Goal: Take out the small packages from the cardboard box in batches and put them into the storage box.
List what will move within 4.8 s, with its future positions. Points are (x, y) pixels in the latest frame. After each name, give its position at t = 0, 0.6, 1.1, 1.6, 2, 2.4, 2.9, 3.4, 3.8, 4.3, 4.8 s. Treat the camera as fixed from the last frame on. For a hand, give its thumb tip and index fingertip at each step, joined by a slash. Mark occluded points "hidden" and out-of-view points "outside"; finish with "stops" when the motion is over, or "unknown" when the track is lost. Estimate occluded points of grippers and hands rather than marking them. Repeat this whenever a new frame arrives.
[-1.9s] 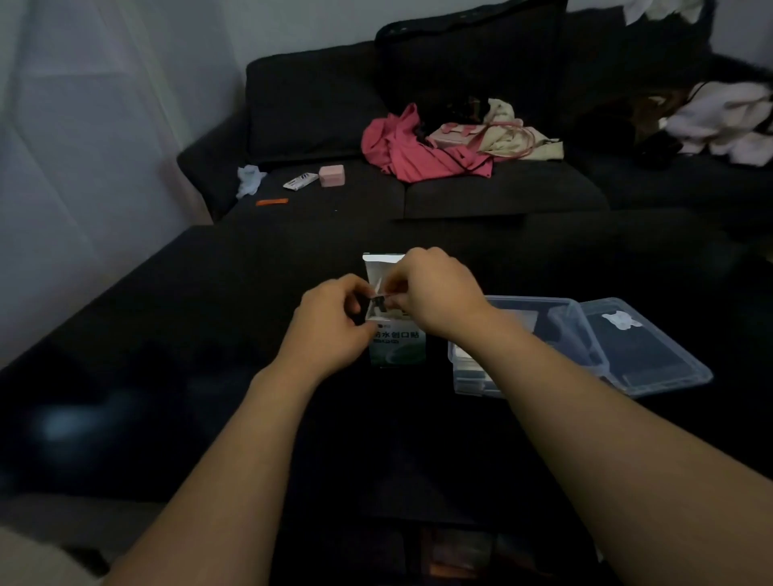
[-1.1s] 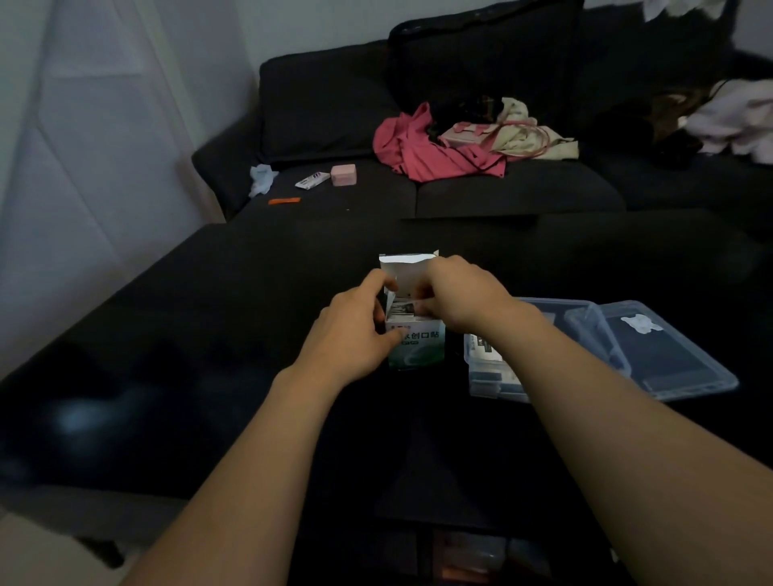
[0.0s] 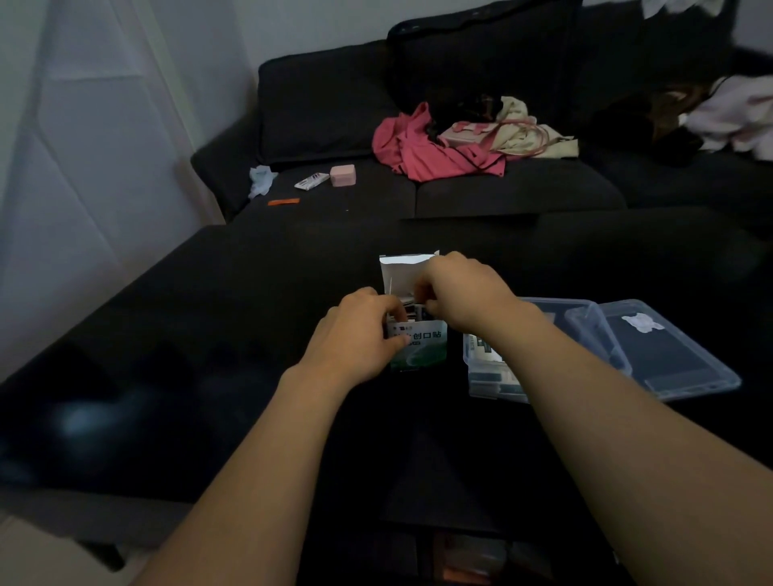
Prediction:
white and green cardboard box: (417, 332) (419, 329) (439, 312) stops
bunch of small bandage packets: hidden (431, 296) (445, 260) (471, 294) (478, 299) (490, 297) (517, 289) (547, 338) (523, 352) (517, 357) (519, 356)
left hand: (410, 334)/(407, 313) (408, 330)/(402, 309) (442, 294)/(408, 265) (451, 278)/(496, 306) (458, 287)/(497, 305) (460, 281)/(491, 295) (480, 262)/(511, 292) (494, 371)/(498, 332) (500, 391)/(498, 353) (500, 388)/(499, 354) (501, 386)/(501, 342)
right hand: (431, 299)/(420, 297) (431, 274)/(427, 271) (459, 232)/(453, 231) (471, 264)/(459, 259) (476, 270)/(464, 264) (489, 275)/(475, 273) (514, 281)/(502, 275) (542, 325)/(535, 325) (518, 343)/(512, 340) (508, 356)/(511, 347) (509, 346)/(516, 338)

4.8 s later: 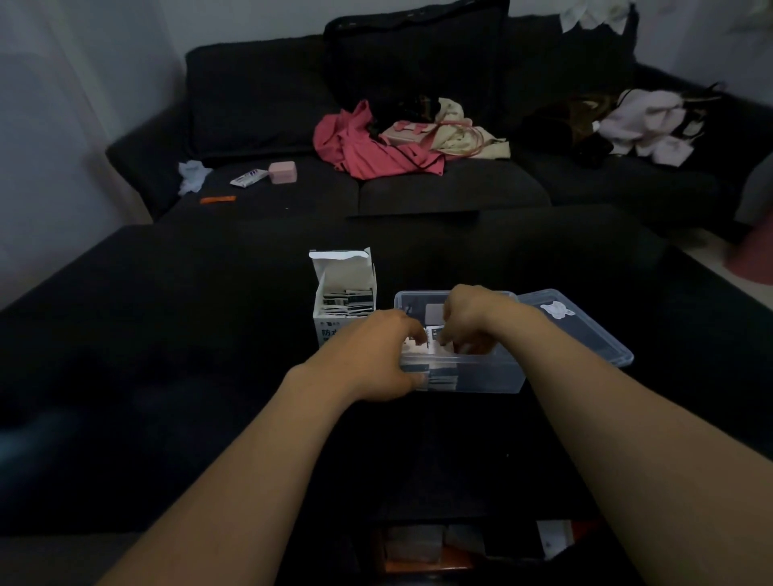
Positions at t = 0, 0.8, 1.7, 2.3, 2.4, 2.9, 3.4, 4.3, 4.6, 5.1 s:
white and green cardboard box: (343, 311) (343, 311) (325, 328) (332, 327) (332, 327) (337, 308) stops
bunch of small bandage packets: hidden hidden hidden (351, 302) (351, 297) (349, 259) (387, 286) (444, 284) (456, 330) (445, 343)
left hand: (427, 377)/(428, 335) (324, 307)/(314, 300) (325, 304)/(321, 313) (325, 305)/(322, 312) (328, 305)/(318, 307) (317, 245)/(349, 260) (368, 265)/(408, 309) (406, 260)/(419, 284) (407, 299)/(417, 298) (432, 345)/(414, 370)
right hand: (439, 338)/(445, 330) (348, 302)/(342, 293) (348, 294)/(338, 286) (354, 287)/(344, 284) (350, 275)/(340, 272) (373, 218)/(363, 208) (396, 263)/(383, 250) (454, 268)/(440, 268) (457, 312)/(447, 316) (445, 341)/(436, 332)

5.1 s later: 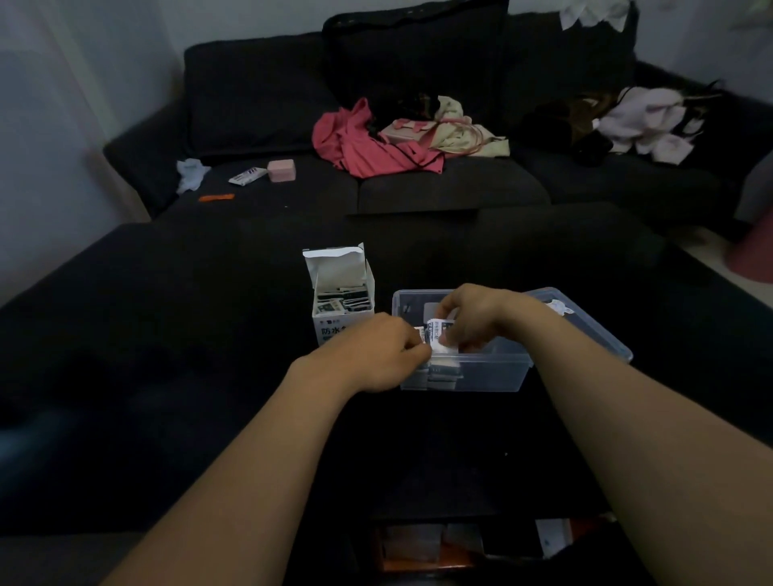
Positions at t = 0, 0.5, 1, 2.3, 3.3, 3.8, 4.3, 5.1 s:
white and green cardboard box: (342, 308) (342, 308) (342, 308) (334, 324) (332, 305) stops
bunch of small bandage packets: hidden hidden hidden (331, 297) (347, 258) (375, 286) (393, 283) (483, 333)
left hand: (430, 344)/(412, 369) (434, 336)/(411, 368) (382, 264)/(379, 286) (322, 298)/(317, 295) (358, 268)/(356, 260) (402, 283)/(403, 283) (413, 288)/(399, 276) (442, 384)/(433, 325)
right hand: (443, 340)/(435, 331) (435, 344)/(439, 335) (417, 273)/(414, 261) (341, 277)/(343, 282) (377, 242)/(372, 250) (379, 263)/(366, 254) (403, 263)/(385, 262) (480, 312)/(471, 314)

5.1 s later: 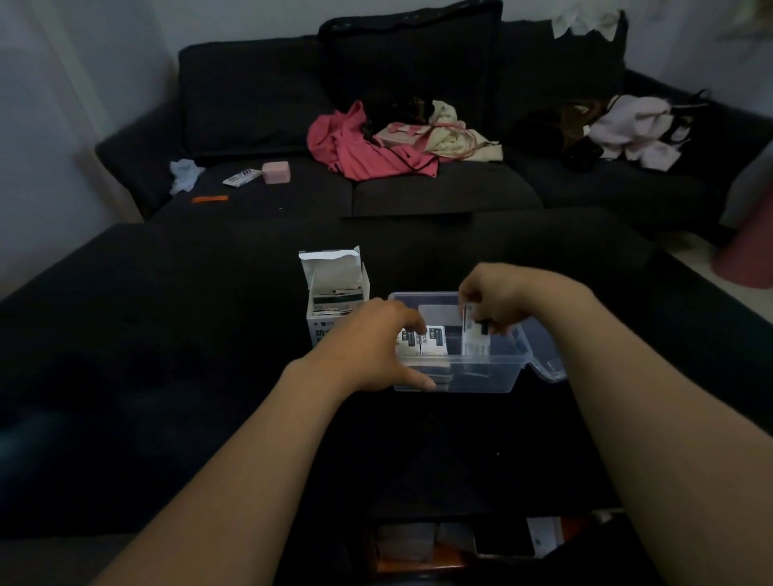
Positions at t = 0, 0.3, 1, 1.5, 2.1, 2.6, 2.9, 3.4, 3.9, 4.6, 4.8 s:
white and green cardboard box: (335, 309) (335, 309) (335, 309) (335, 309) (329, 329) (324, 330) (328, 329) (332, 328) (331, 330) (334, 332) (343, 311)
bunch of small bandage packets: (476, 335) (467, 350) (462, 357) stops
bunch of small bandage packets: hidden hidden hidden hidden hidden (326, 304) (330, 301) (340, 295) (340, 290) (349, 266) (348, 261)
left hand: (436, 385)/(427, 326) (429, 374)/(425, 328) (431, 370)/(429, 323) (329, 249)/(328, 241) (315, 306)/(309, 298) (319, 307)/(307, 300) (321, 307)/(308, 295) (332, 303)/(315, 288) (337, 298)/(315, 268) (338, 269)/(337, 270) (327, 263)/(328, 264)
right hand: (473, 314)/(464, 316) (467, 338)/(456, 331) (470, 353)/(455, 336) (398, 266)/(392, 260) (338, 301)/(338, 294) (343, 291)/(337, 284) (346, 282)/(333, 283) (349, 275)/(336, 271) (355, 269)/(344, 264) (363, 235)/(356, 229) (373, 232)/(366, 212)

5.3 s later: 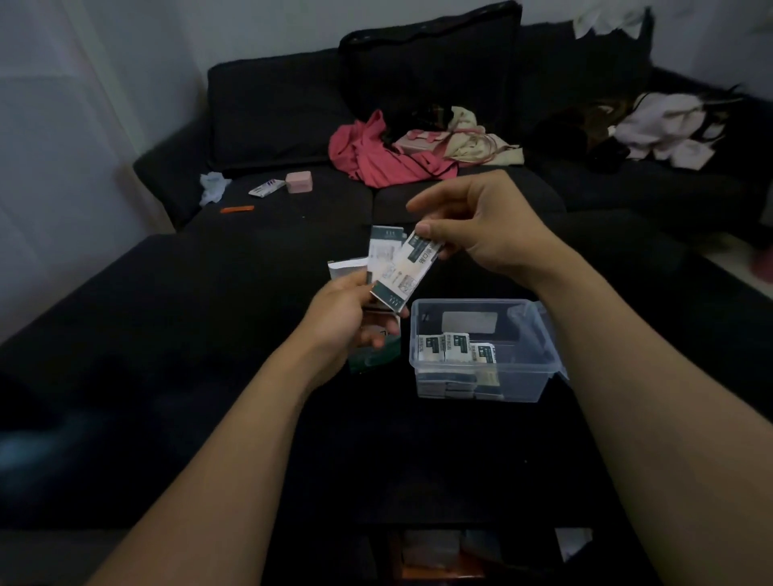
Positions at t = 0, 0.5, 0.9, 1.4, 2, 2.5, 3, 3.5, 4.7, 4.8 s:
white and green cardboard box: (372, 329) (372, 329) (372, 329) (372, 329) (372, 329) (372, 329) (372, 329) (362, 337) (370, 306) (370, 306)
bunch of small bandage packets: (399, 268) (430, 294) (435, 295) (487, 283) (490, 351) (488, 359) stops
left hand: (379, 283)/(402, 280) (445, 296)/(451, 295) (452, 295)/(452, 295) (473, 322)/(454, 301) (462, 406)/(463, 357) (463, 404)/(462, 359) (454, 358)/(442, 327) (353, 312)/(331, 306) (371, 276)/(340, 250) (374, 272)/(367, 265)
right hand: (421, 229)/(411, 211) (421, 246)/(413, 226) (414, 253)/(412, 260) (494, 266)/(481, 264) (490, 343)/(482, 338) (487, 361)/(481, 346) (478, 320)/(460, 297) (372, 297)/(359, 293) (387, 245)/(380, 238) (388, 245)/(379, 239)

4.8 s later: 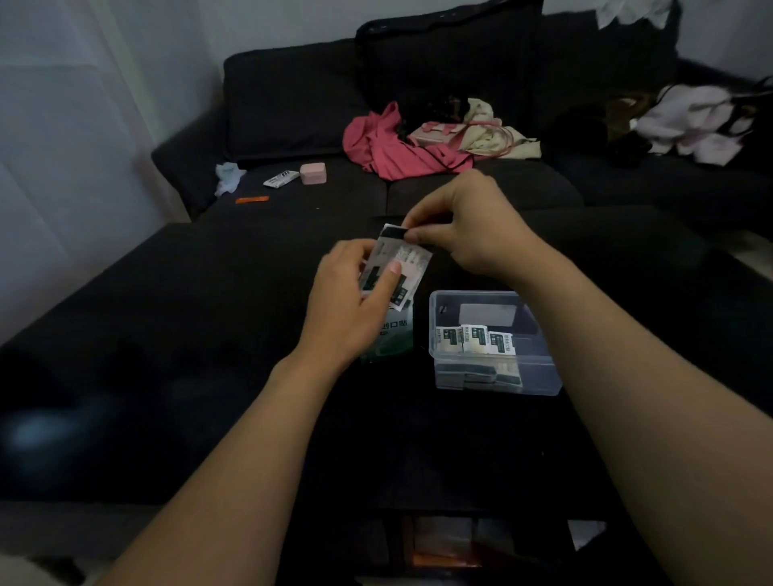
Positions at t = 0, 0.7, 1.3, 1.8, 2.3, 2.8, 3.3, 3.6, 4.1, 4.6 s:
bunch of small bandage packets: (395, 267) (438, 288) (436, 267) (459, 291) (461, 284) (517, 332) (511, 346) (507, 351) (506, 346) hidden
left hand: (395, 261)/(387, 254) (445, 277)/(453, 292) (442, 263)/(442, 272) (473, 273)/(479, 284) (478, 278)/(472, 282) (489, 390)/(468, 326) (479, 391)/(465, 346) (479, 389)/(464, 347) (475, 330)/(455, 317) (364, 295)/(358, 297)
right hand: (410, 234)/(401, 228) (431, 249)/(423, 230) (454, 280)/(453, 279) (439, 255)/(424, 242) (458, 264)/(447, 267) (511, 310)/(508, 315) (505, 338)/(500, 331) (499, 344)/(494, 332) (483, 297)/(477, 287) (384, 297)/(379, 296)

